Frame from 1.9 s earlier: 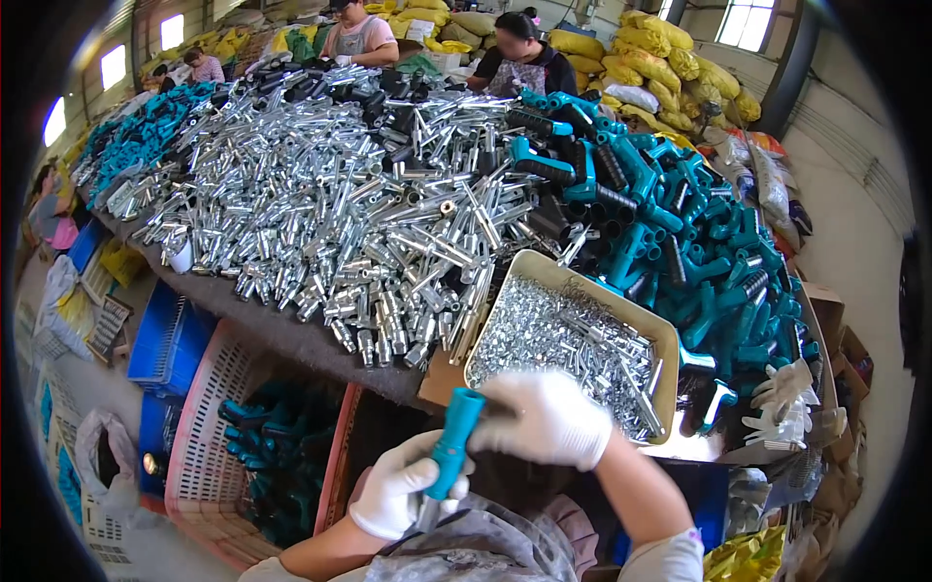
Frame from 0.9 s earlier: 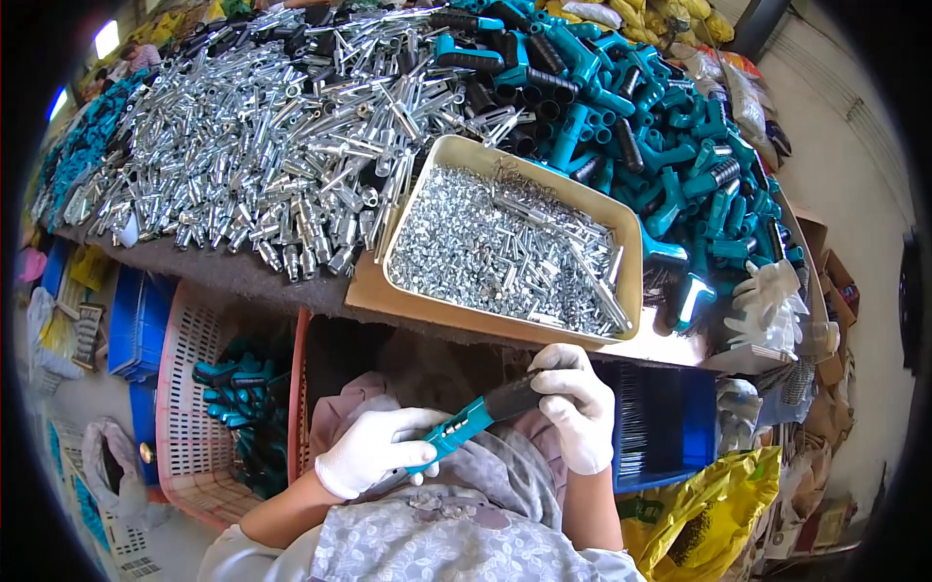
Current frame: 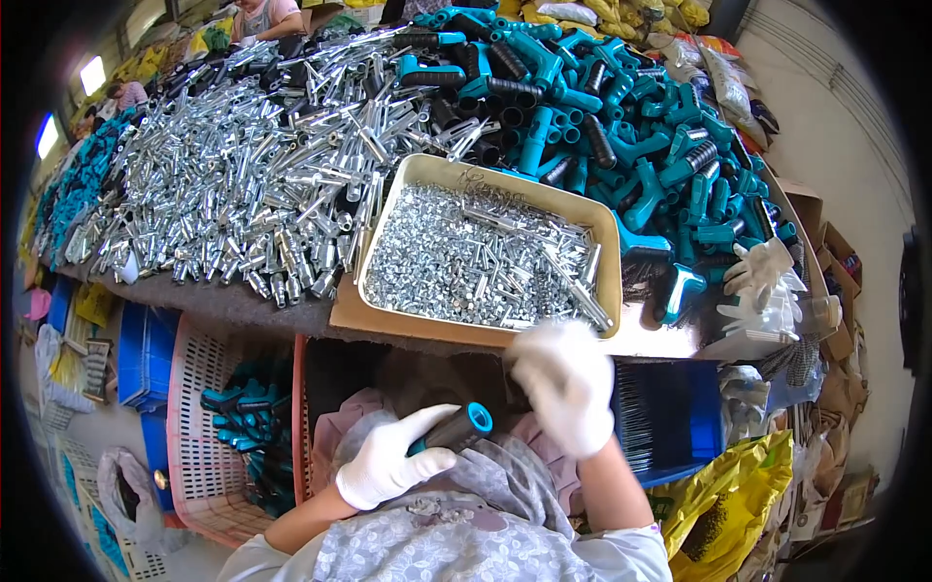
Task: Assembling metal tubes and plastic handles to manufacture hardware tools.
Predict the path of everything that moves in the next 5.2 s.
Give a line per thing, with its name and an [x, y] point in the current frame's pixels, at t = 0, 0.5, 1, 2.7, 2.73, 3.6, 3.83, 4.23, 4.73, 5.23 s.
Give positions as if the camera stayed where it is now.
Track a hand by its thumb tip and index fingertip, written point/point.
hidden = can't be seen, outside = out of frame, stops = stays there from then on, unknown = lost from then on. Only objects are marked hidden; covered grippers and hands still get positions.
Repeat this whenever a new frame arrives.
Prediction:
teal barrel with metal end: [433, 439] [420, 426] [436, 439] [375, 486] [374, 485] [368, 423] [368, 429] [368, 440] [368, 453] [428, 415]
black grip sleeve: [456, 428] [440, 412] [463, 429] [429, 477] [430, 476] [386, 411] [367, 420] [402, 453] [406, 458] [451, 457]
teal pistol-grip handle: hidden hidden hidden [529, 404] [530, 403] [446, 381] [428, 392] [450, 443] [465, 471] [470, 484]
left hand: [461, 459]/[451, 412] [444, 442]/[439, 401] [472, 462]/[468, 404] [411, 494]/[430, 477] [412, 495]/[431, 472] [395, 444]/[393, 421] [389, 440]/[383, 415] [395, 462]/[390, 450] [381, 449]/[379, 440] [264, 300]/[271, 280]
right hand: [516, 374]/[517, 357] [533, 365]/[525, 354] [505, 408]/[502, 385] [502, 476]/[469, 479] [502, 476]/[467, 470] [513, 419]/[486, 396] [487, 424]/[464, 400] [460, 445]/[445, 416] [433, 427]/[437, 424] [414, 439]/[410, 415]

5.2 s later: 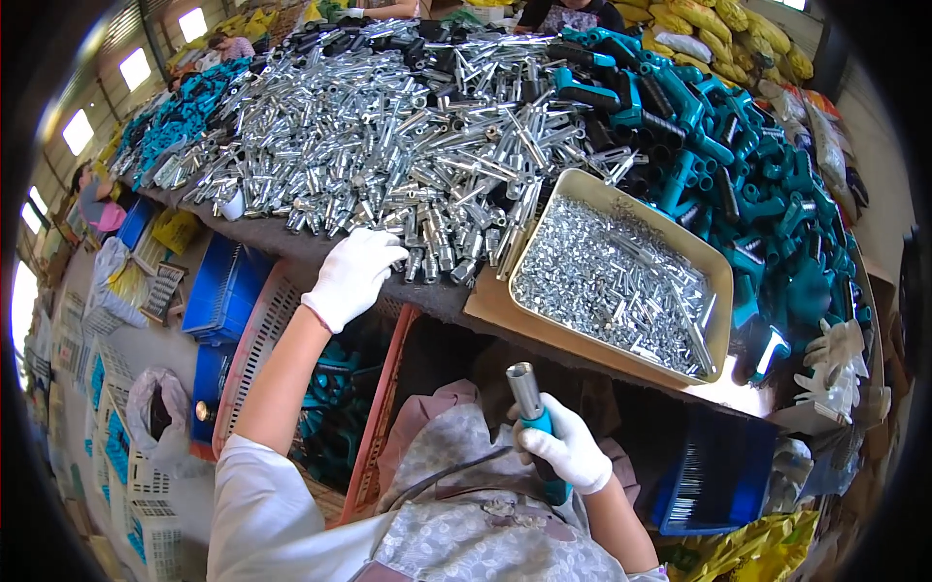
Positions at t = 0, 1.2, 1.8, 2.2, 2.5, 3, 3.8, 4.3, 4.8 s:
teal barrel with metal end: [536, 419] [547, 462] [550, 452] [542, 451] [546, 451] [574, 437] hidden hidden hidden
black grip sleeve: [546, 463] [565, 489] hidden hidden hidden [543, 439] hidden hidden hidden
teal pistol-grip handle: [556, 492] [582, 504] [627, 465] [636, 468] [638, 468] [528, 431] [508, 459] [525, 435] [520, 426]
metal nozzle tip: hidden [512, 409] [499, 421] [492, 426] [491, 419] [650, 418] hidden hidden hidden
left hand: [389, 272]/[402, 254] [506, 426]/[522, 400] [491, 440]/[512, 403] [486, 419]/[488, 395] [487, 427]/[497, 409] [494, 467]/[517, 398] [515, 460]/[519, 433] [530, 443]/[526, 418] [532, 434]/[528, 421]
right hand: [519, 439]/[515, 415] [538, 457]/[513, 455] [527, 460]/[524, 434] [521, 460]/[526, 431] [524, 458]/[529, 427] [593, 447]/[582, 419] [515, 408]/[516, 400] [514, 396]/[518, 387] [525, 397]/[530, 394]

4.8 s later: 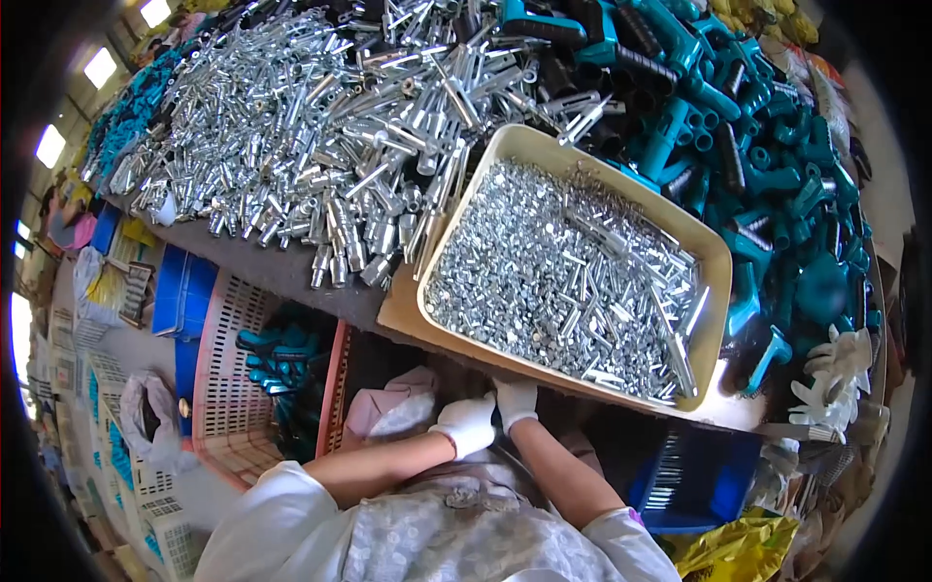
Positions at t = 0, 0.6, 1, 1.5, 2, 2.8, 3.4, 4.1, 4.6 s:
teal pistol-grip handle: [481, 410] [467, 403] [455, 396] [270, 338] hidden hidden hidden hidden hidden
stepped metal nozzle tube: hidden hidden hidden hidden hidden hidden [362, 161] [363, 270] [339, 273]
slotted metal tube: hidden hidden hidden hidden hidden hidden hidden [389, 60] [413, 49]
left hand: [495, 419]/[491, 403] [497, 415]/[497, 399] [450, 426]/[445, 385] [287, 355]/[273, 328] [316, 363]/[319, 361] [419, 158]/[418, 148] [346, 175]/[348, 162] [344, 276]/[342, 265] [311, 274]/[327, 267]
right hand: [488, 374]/[495, 368] [506, 359]/[510, 350] [530, 361]/[522, 350] [513, 397]/[505, 391] [493, 409]/[487, 403] [451, 432]/[433, 407] [496, 99]/[490, 99] [389, 79]/[401, 60] [404, 64]/[415, 41]

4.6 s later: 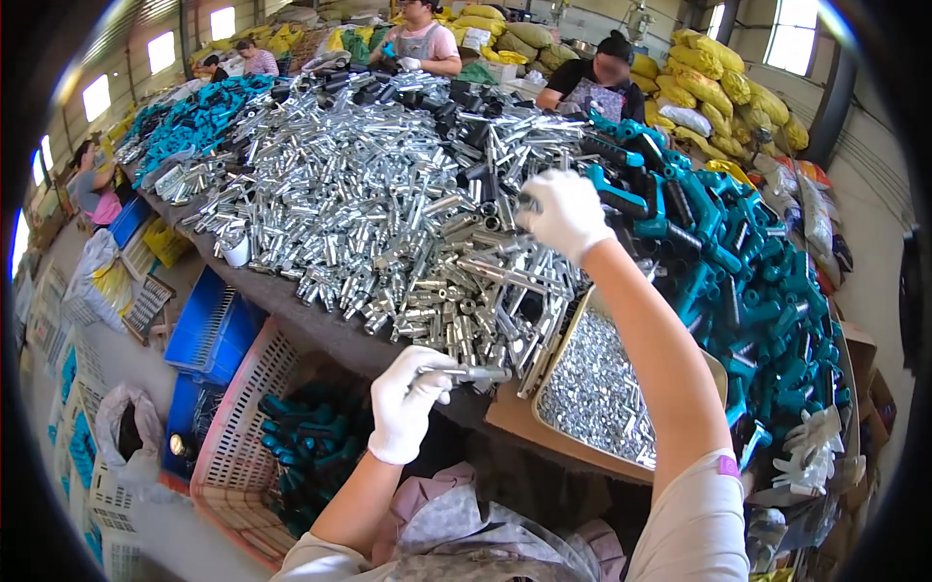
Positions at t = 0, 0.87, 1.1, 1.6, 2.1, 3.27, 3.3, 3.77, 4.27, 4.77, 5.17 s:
stepped metal nozzle tube: [466, 374] [525, 506] [515, 506] [502, 487] [505, 474] [526, 545] [525, 545] [527, 547] [541, 540] [538, 524] [485, 515]
slotted metal tube: [527, 202] [538, 528] [545, 519] [547, 507] [561, 497] [553, 549] [552, 548] [553, 548] [564, 541] [571, 509] [523, 495]
small coil spring: hidden hidden hidden [669, 379] [605, 495] hidden hidden [568, 550] [581, 527] [594, 501] [548, 482]
thin metal firing pin: hidden hidden hidden hidden hidden hidden hidden hidden hidden [574, 542] [541, 538]
left hand: [445, 371]/[450, 367] [541, 524]/[552, 506] [541, 540]/[533, 500] [519, 505]/[503, 445] [516, 488]/[496, 426] [534, 554]/[546, 538] [532, 554]/[545, 537] [532, 558]/[545, 537] [549, 553]/[563, 532] [547, 543]/[553, 508] [503, 531]/[505, 496]
right hand: [519, 214]/[528, 195] [565, 522]/[514, 531] [561, 524]/[546, 513] [672, 380]/[671, 372] [617, 507]/[613, 491] [680, 521]/[678, 518] [682, 525]/[680, 523] [671, 467]/[686, 455] [680, 487]/[690, 477] [588, 547]/[587, 537] [537, 548]/[532, 526]

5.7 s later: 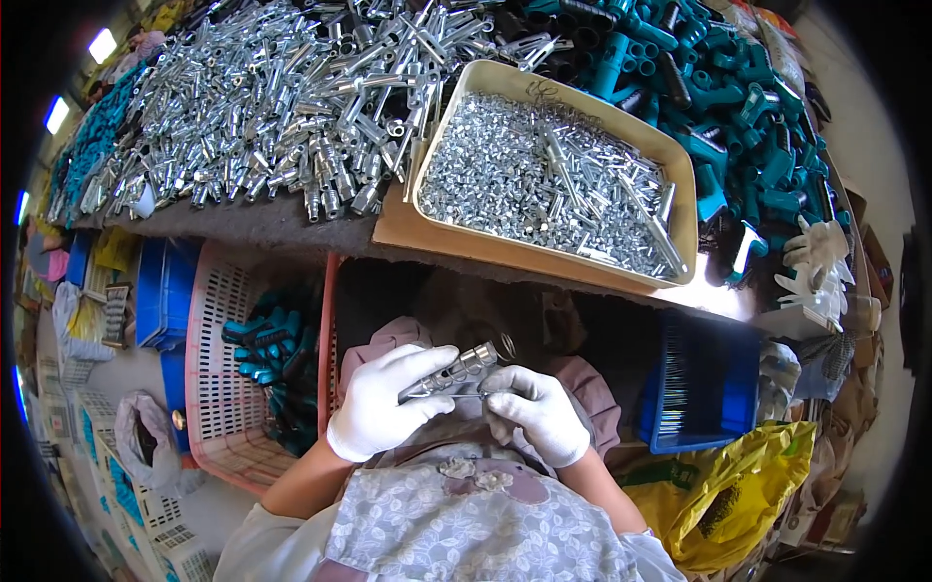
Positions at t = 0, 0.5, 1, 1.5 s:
stepped metal nozzle tube: [427, 384] [414, 397] [425, 410] [430, 410]
slotted metal tube: [473, 361] [466, 386] [477, 401] [486, 401]
small coil spring: [504, 346] [497, 378] [510, 396] [520, 396]
thin metal firing pin: [488, 394] [567, 375] [547, 386] [551, 390]
left hand: [449, 404]/[448, 351] [441, 412]/[442, 374] [454, 425]/[457, 389] [456, 429]/[461, 391]
right hand: [491, 397]/[483, 392] [582, 382]/[578, 370] [540, 397]/[539, 384] [540, 401]/[541, 388]

